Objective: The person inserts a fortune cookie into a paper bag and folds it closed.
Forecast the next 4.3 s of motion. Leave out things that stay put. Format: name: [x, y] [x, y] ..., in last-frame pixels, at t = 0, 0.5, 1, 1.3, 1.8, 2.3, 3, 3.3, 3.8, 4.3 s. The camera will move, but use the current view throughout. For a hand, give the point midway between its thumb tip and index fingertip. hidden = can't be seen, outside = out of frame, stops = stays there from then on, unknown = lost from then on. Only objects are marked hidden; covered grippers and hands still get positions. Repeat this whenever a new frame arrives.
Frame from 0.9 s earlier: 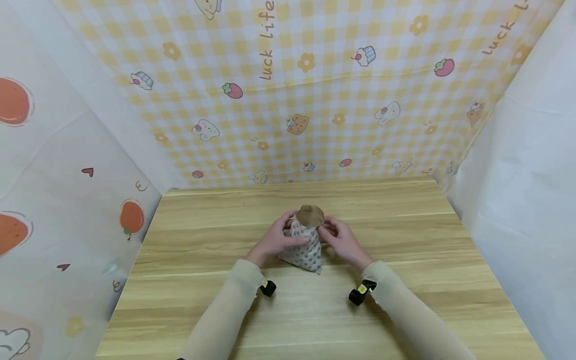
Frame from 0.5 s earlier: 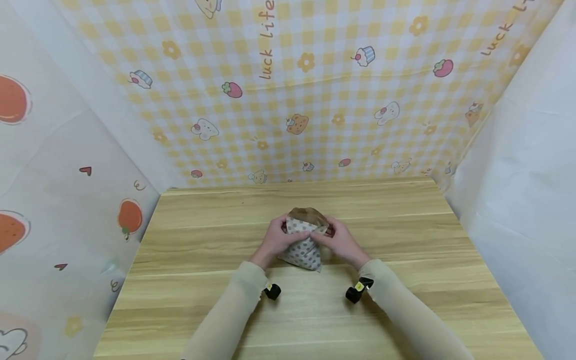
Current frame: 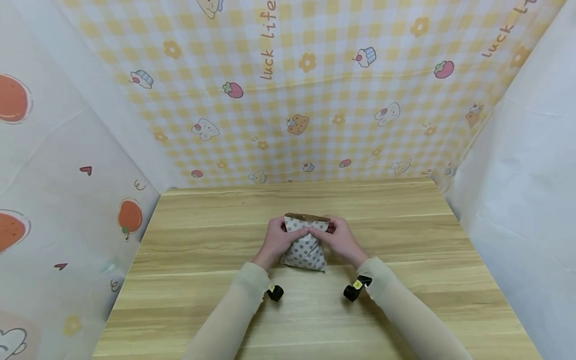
left hand: [303, 228] [303, 227] [295, 227] [294, 228] [292, 225] [291, 221] [290, 224] [293, 224] [297, 225] [298, 225]
right hand: [307, 227] [310, 228] [315, 224] [317, 222] [319, 222] [321, 220] [323, 223] [319, 216] [301, 225] [300, 227]

